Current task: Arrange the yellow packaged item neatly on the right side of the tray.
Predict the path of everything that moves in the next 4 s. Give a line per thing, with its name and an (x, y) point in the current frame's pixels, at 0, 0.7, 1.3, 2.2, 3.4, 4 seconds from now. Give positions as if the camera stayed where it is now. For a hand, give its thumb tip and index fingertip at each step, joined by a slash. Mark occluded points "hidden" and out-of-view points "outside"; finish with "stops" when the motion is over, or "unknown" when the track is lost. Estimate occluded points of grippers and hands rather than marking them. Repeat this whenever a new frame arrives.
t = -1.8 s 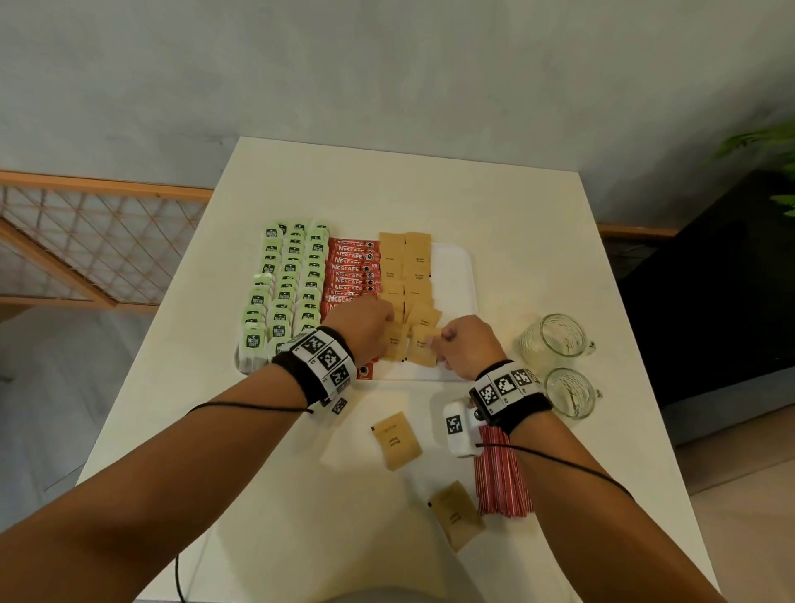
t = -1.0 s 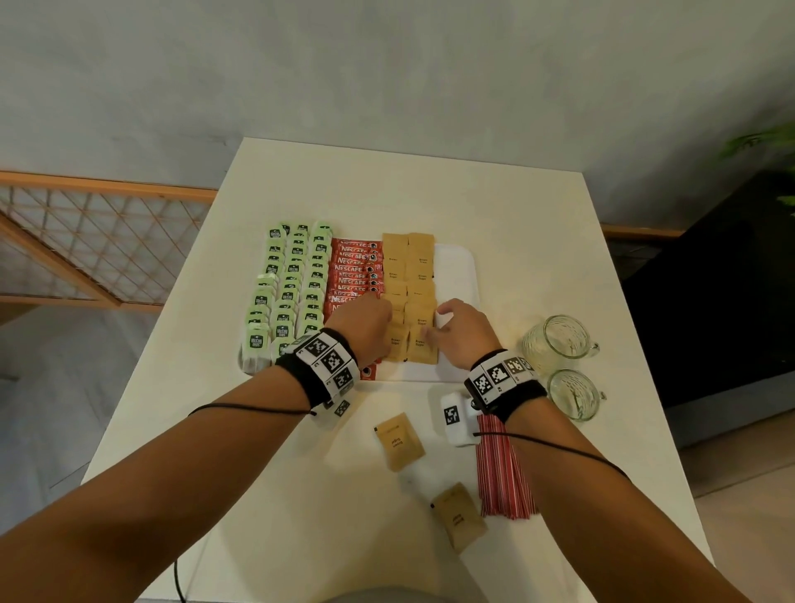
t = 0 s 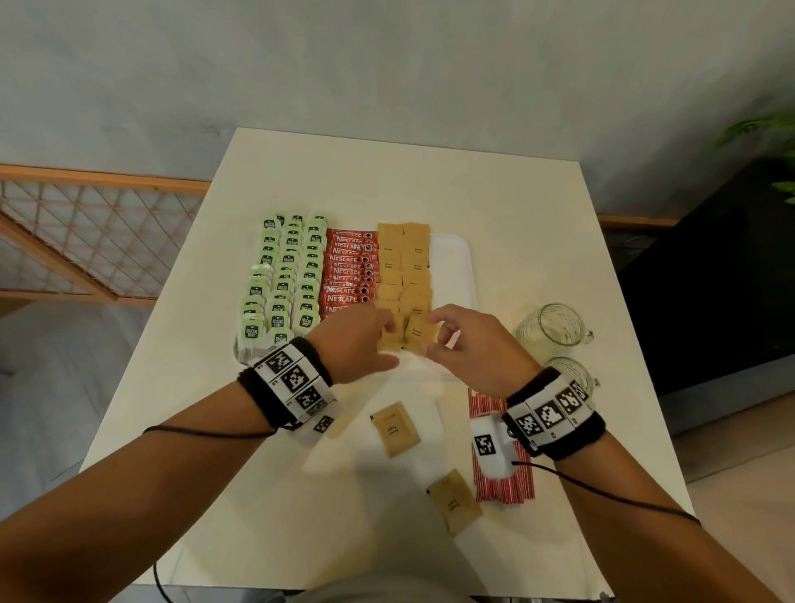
yellow sugar packet: (395, 428) (401, 430) (396, 427) (370, 382) (352, 366) (342, 335)
yellow sugar packet: (453, 501) (452, 504) (433, 472) (408, 394) (381, 362) (380, 334)
left hand: (399, 359)/(391, 331) (408, 448)/(397, 402) (388, 444)/(381, 439) (395, 387)/(394, 390) (380, 379)/(383, 374) (361, 342)/(364, 345)
right hand: (421, 344)/(425, 323) (452, 504)/(434, 465) (428, 496)/(435, 457) (419, 396)/(421, 395) (396, 366)/(396, 371) (423, 343)/(427, 348)

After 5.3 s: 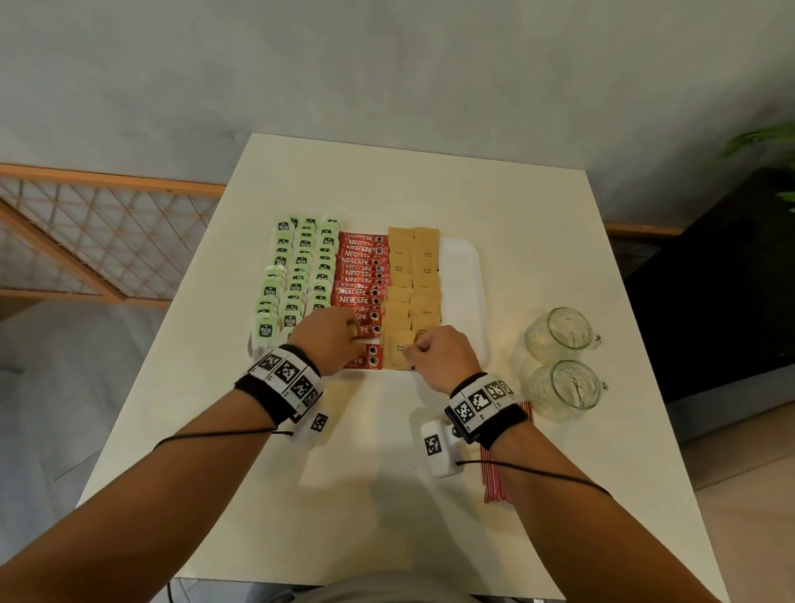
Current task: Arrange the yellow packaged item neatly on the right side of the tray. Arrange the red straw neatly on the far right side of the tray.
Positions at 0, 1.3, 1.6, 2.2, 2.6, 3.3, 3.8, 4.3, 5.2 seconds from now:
yellow sugar packet: (354, 328) (394, 328) (407, 335) (415, 332) (421, 336) (429, 350) stops
bunch of red straws: (493, 475) (493, 475) (493, 475) (493, 475) (493, 475) (493, 475) (493, 475) (493, 475) (466, 426)
bunch of red straws: (502, 485) (502, 485) (502, 485) (502, 485) (502, 485) (502, 485) (502, 485) (502, 485) (461, 434)
left hand: (363, 345)/(354, 334) (394, 341)/(407, 327) (392, 323)/(392, 331) (413, 349)/(403, 359) (412, 336)/(398, 345) (396, 354)/(394, 334) (407, 352)/(399, 339) (438, 409)/(433, 395) (449, 465)/(443, 424)
right hand: (406, 347)/(427, 367) (406, 326)/(408, 339) (416, 327)/(415, 340) (426, 322)/(419, 318) (432, 331)/(429, 334) (439, 346)/(460, 364) (439, 338)/(450, 356) (495, 398)/(516, 430) (466, 427)/(458, 436)

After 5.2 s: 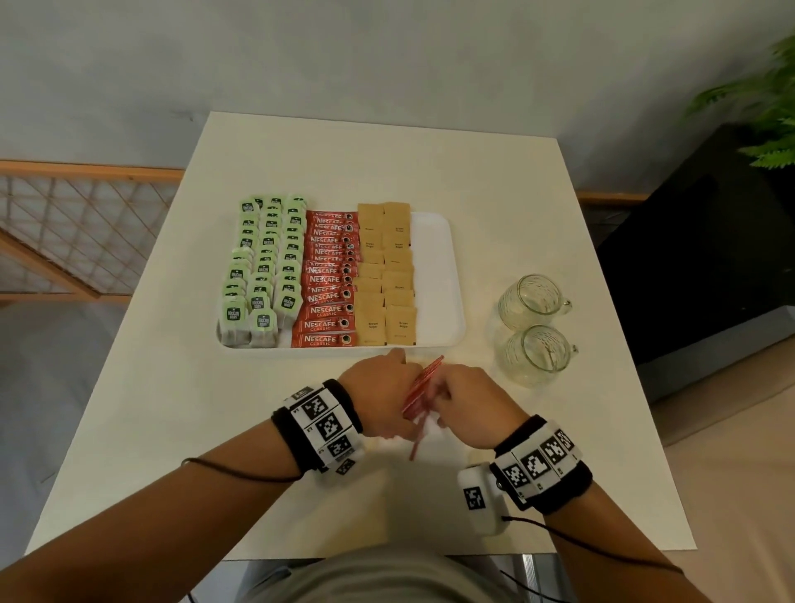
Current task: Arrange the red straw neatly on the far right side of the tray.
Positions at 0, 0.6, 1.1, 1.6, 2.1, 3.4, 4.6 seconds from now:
bunch of red straws: (420, 388) (394, 387) (372, 410) (372, 414) (375, 401) (380, 344) (380, 331)
bunch of red straws: (421, 398) (395, 398) (379, 417) (379, 423) (382, 426) (388, 419) (388, 419)
left hand: (422, 433)/(416, 395) (397, 431)/(402, 380) (379, 422)/(378, 405) (381, 413)/(375, 413) (376, 398)/(381, 385) (407, 359)/(394, 376) (402, 290)/(373, 320)
right hand: (438, 396)/(429, 405) (409, 415)/(386, 423) (377, 431)/(383, 398) (379, 411)/(385, 407) (381, 398)/(385, 387) (398, 312)/(398, 341) (378, 346)/(389, 359)

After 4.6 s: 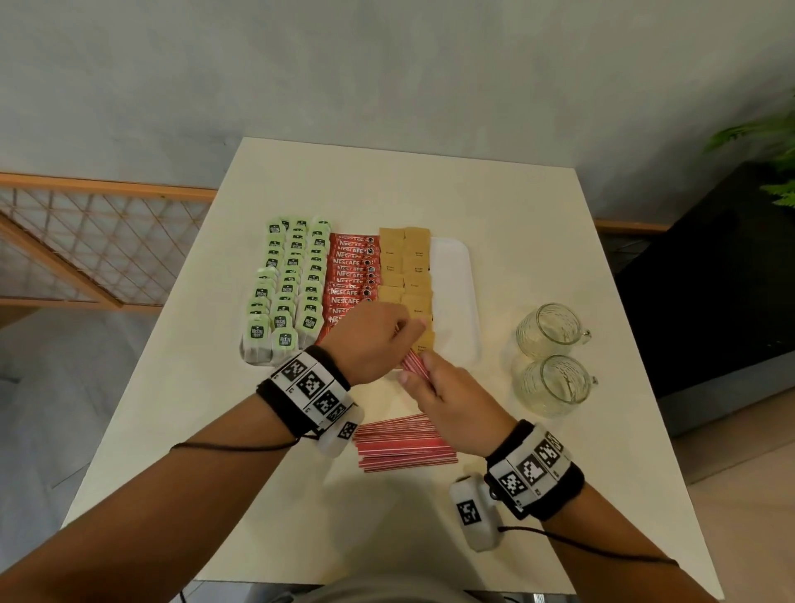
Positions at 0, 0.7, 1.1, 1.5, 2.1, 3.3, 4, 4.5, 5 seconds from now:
bunch of red straws: (414, 363) (436, 311) (448, 274) (446, 266) (443, 275) (446, 273) stops
left hand: (425, 317)/(396, 345) (447, 250)/(420, 267) (421, 223)/(422, 230) (424, 251)/(429, 251) (428, 258)/(434, 258) (435, 267)/(430, 266) (443, 276)/(433, 264) (448, 280)/(438, 261) (448, 290)/(435, 271)
right hand: (400, 371)/(410, 384) (421, 297)/(453, 315) (437, 272)/(458, 284) (444, 265)/(443, 265) (450, 274)/(453, 281) (469, 299)/(457, 295) (465, 315)/(444, 283) (473, 309)/(459, 300) (470, 322)/(456, 311)

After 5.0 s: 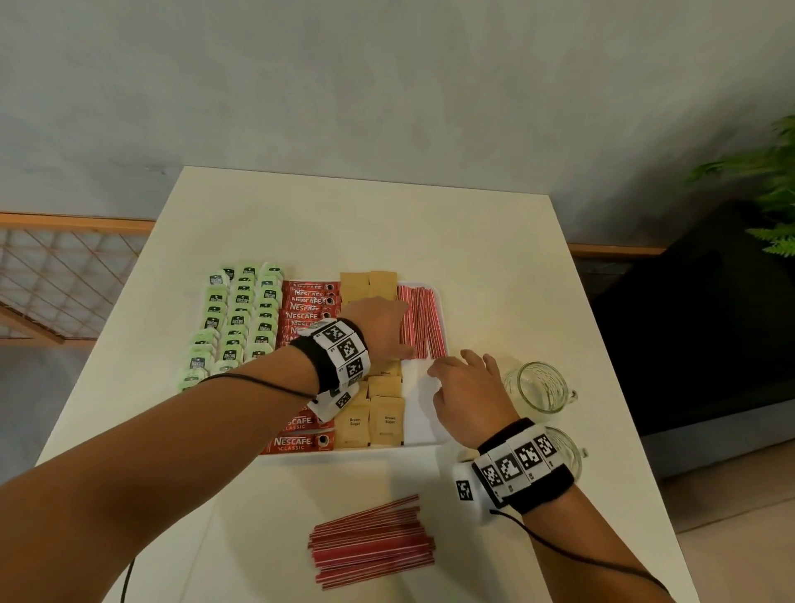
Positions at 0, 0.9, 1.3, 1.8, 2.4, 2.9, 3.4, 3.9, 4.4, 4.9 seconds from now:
bunch of red straws: (371, 543) (371, 543) (371, 543) (371, 543) (371, 537) (371, 539) (369, 545) (368, 546) (370, 530) (382, 472)
left hand: (418, 346)/(403, 322) (415, 353)/(405, 322) (416, 355)/(413, 313) (394, 507)/(396, 451) (364, 567)/(364, 522) (362, 544)/(360, 548) (353, 543)/(356, 549) (359, 539)/(357, 543) (352, 536)/(350, 524) (383, 489)/(358, 513)
right hand: (444, 386)/(429, 370) (428, 390)/(415, 377) (430, 386)/(413, 370) (403, 492)/(402, 446) (389, 565)/(385, 516) (391, 532)/(389, 528) (392, 557)/(405, 572) (391, 560)/(402, 573) (366, 542)/(379, 518) (369, 494)/(373, 484)

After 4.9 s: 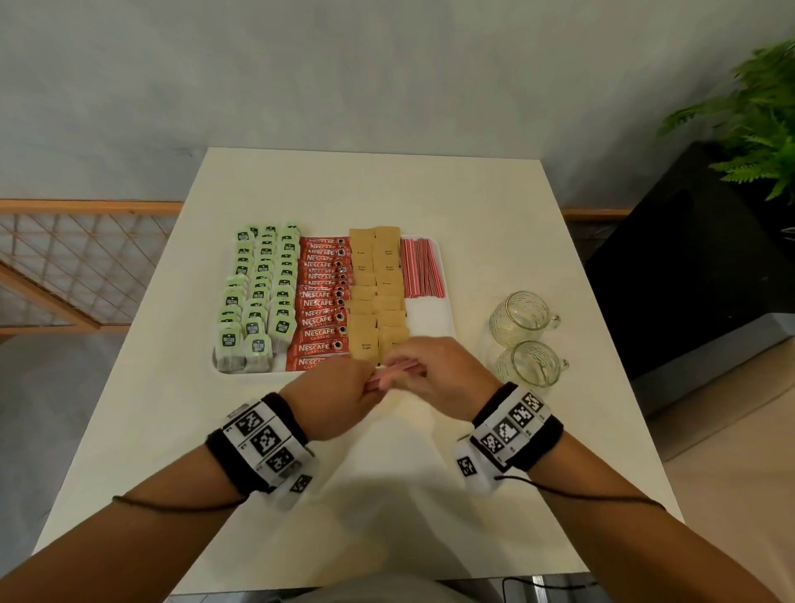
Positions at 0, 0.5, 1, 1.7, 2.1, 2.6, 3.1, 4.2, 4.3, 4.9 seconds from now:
bunch of red straws: (390, 374) (399, 325) (409, 318) (390, 344) (405, 319) (423, 315) (419, 327) (429, 330) stops
left hand: (391, 382)/(370, 398) (403, 336)/(388, 352) (404, 299)/(394, 332) (404, 302)/(403, 310) (422, 274)/(392, 301) (444, 254)/(425, 265) (408, 314)/(393, 309) (421, 329)/(413, 304) (423, 330)/(416, 303) (423, 333)/(420, 299)
right hand: (379, 377)/(382, 376) (426, 278)/(399, 298) (422, 287)/(432, 333) (387, 352)/(403, 369) (396, 323)/(410, 346) (406, 299)/(439, 318) (409, 314)/(431, 327) (435, 309)/(452, 313) (440, 312)/(453, 317) (440, 326)/(435, 309)

